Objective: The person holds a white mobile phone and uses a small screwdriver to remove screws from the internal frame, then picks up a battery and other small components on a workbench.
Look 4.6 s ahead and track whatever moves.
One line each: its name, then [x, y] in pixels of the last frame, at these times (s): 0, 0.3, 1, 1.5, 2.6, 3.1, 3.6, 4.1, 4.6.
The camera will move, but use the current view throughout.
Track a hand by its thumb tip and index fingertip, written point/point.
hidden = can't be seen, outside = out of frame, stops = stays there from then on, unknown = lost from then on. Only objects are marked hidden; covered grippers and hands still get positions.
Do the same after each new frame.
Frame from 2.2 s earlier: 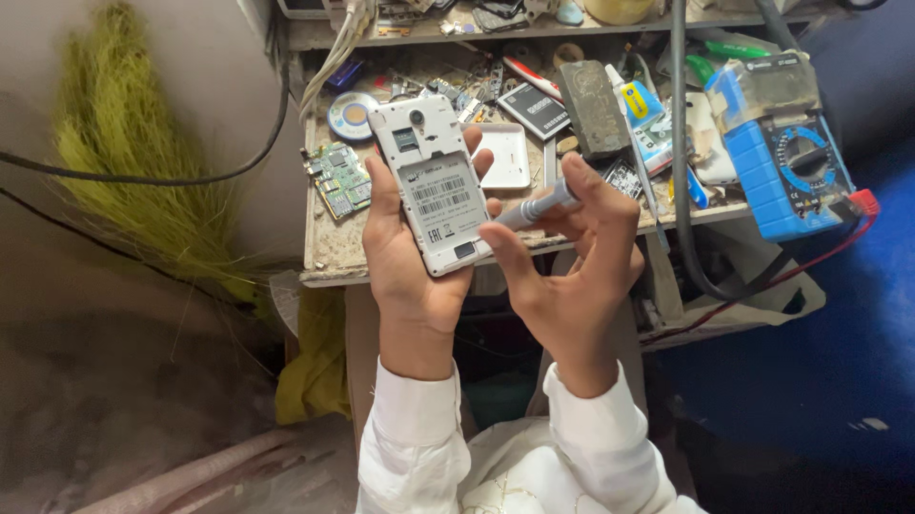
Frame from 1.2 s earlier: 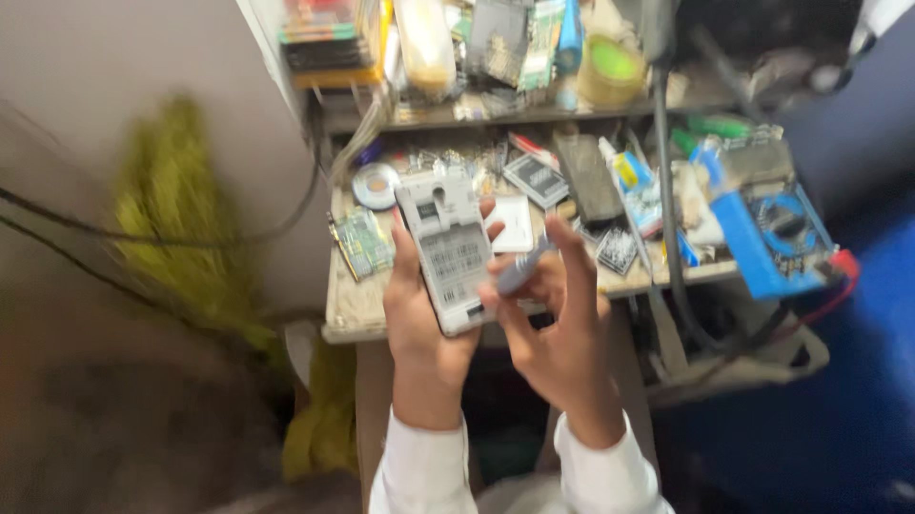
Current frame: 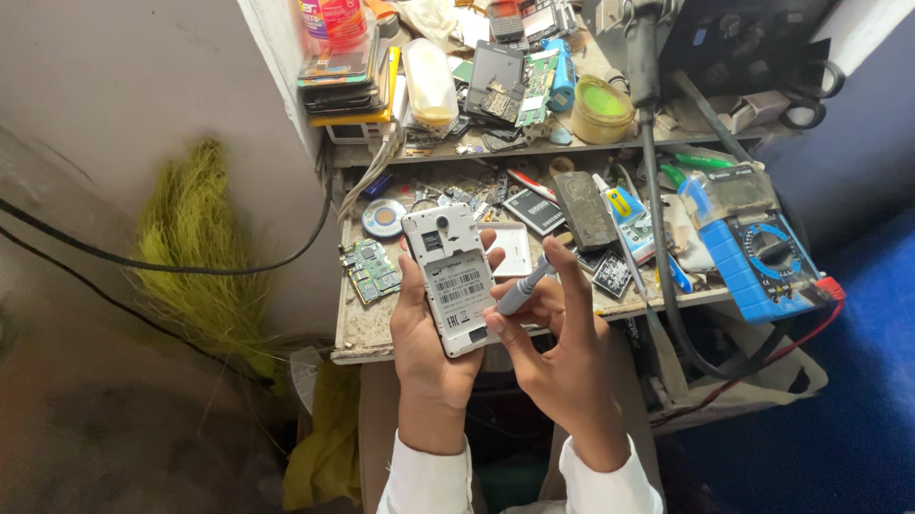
white mobile phone: [453, 280] [450, 283] [432, 283] [440, 277] stops
small grey screwdriver: [520, 290] [599, 274] [572, 232] [567, 233] [555, 261] stops
left hand: [396, 260]/[453, 225] [388, 267]/[440, 225] [365, 280]/[405, 227] [379, 266]/[424, 221] [380, 265]/[426, 219] [379, 267]/[422, 220] [378, 267]/[421, 220] [374, 271]/[413, 222] [374, 270]/[414, 221]
right hand: [493, 315]/[552, 239] [553, 292]/[656, 234] [547, 249]/[606, 192] [545, 249]/[600, 194] [538, 266]/[583, 213] [538, 266]/[582, 216] [545, 266]/[580, 215] [537, 265]/[572, 213] [537, 264]/[573, 211]

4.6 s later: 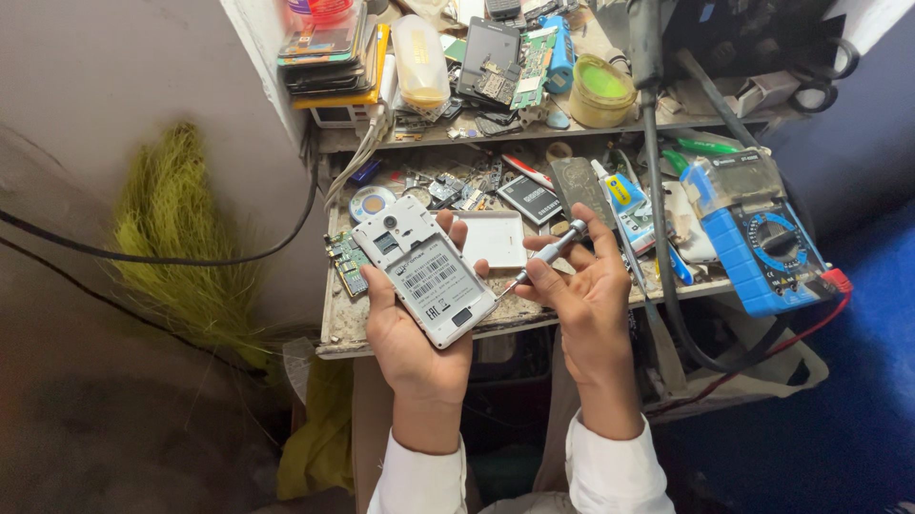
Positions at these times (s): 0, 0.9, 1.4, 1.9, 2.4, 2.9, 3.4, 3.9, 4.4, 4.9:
small grey screwdriver: [548, 254] [548, 254] [548, 255] [553, 257] [557, 258] [556, 258] [554, 262] [533, 273] [545, 278] [538, 275]
right hand: [532, 261]/[571, 204] [531, 261]/[576, 203] [531, 261]/[578, 203] [521, 271]/[593, 205] [532, 267]/[602, 203] [526, 270]/[599, 204] [524, 272]/[599, 204] [515, 284]/[554, 229] [511, 286]/[560, 249] [504, 284]/[557, 243]

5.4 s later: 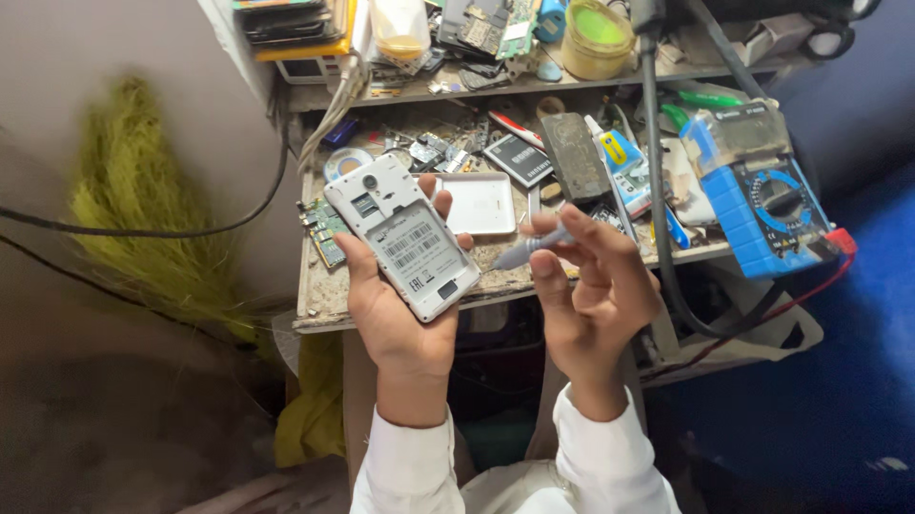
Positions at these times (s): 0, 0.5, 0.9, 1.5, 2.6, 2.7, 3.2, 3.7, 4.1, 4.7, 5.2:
small grey screwdriver: [525, 250] [515, 244] [518, 244] [517, 245] [529, 239] [528, 237] [523, 246] [532, 251] [516, 230] [547, 225] [536, 247]
left hand: [333, 236]/[376, 177] [332, 235]/[379, 177] [333, 235]/[382, 178] [336, 235]/[385, 178] [337, 229]/[386, 175] [337, 231]/[384, 176] [331, 224]/[384, 172] [326, 251]/[385, 197] [324, 248]/[376, 187] [346, 237]/[393, 179] [349, 234]/[396, 183]
right hand: [527, 250]/[562, 212] [511, 255]/[546, 202] [523, 249]/[552, 196] [512, 248]/[549, 196] [510, 247]/[554, 194] [517, 250]/[556, 197] [503, 253]/[552, 207] [510, 260]/[572, 211] [499, 240]/[557, 190] [528, 232]/[584, 177] [520, 251]/[574, 213]

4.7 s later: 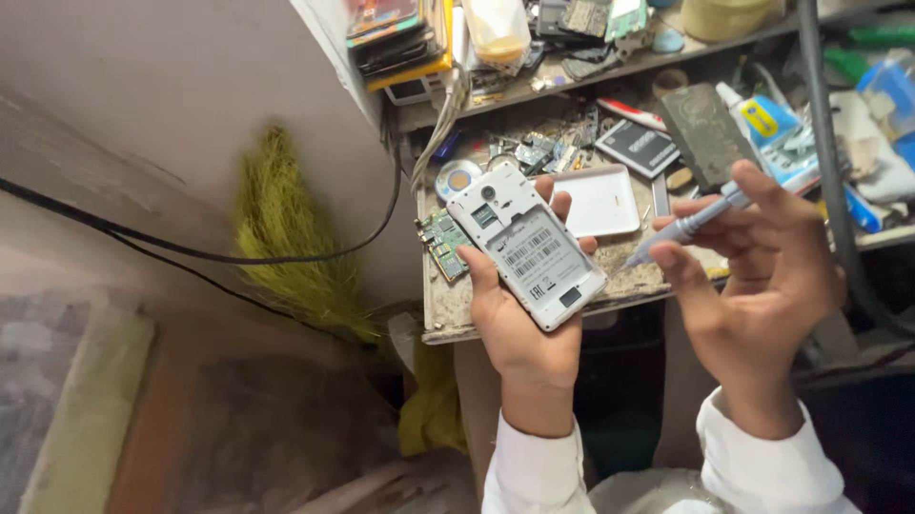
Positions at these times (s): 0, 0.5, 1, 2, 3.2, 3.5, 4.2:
small grey screwdriver: [683, 228] [668, 254] [671, 261] [674, 258] [673, 263] [668, 265] [675, 268]
right hand: [657, 237]/[735, 170] [646, 258]/[720, 214] [645, 265]/[721, 224] [658, 268]/[724, 224] [629, 272]/[719, 219] [644, 278]/[717, 227] [639, 274]/[715, 238]

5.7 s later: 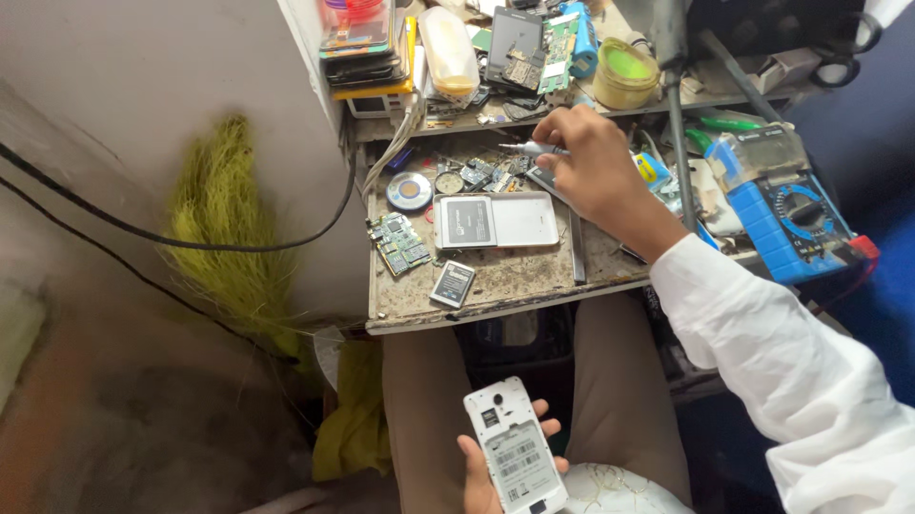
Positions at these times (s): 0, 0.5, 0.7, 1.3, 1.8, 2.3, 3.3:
white mobile phone: [515, 450] [510, 442] [513, 440] [511, 440] [513, 437] [515, 436] [528, 397]
small grey screwdriver: [538, 148] [521, 163] [521, 163] [516, 134] [529, 184] stops
black Samsung battery: [549, 180] [549, 180] [549, 180] [570, 156] [594, 129] [667, 194] [608, 380]
left hand: [455, 438]/[508, 397] [462, 420]/[515, 395] [464, 417]/[518, 394] [466, 417]/[517, 394] [466, 415]/[518, 392] [472, 409]/[525, 390] [478, 380]/[542, 350]
right hand: [539, 159]/[542, 137] [537, 155]/[544, 136] [561, 192]/[554, 141] [562, 172]/[556, 138] [624, 146]/[601, 62] [653, 211]/[698, 162] [618, 393]/[633, 328]

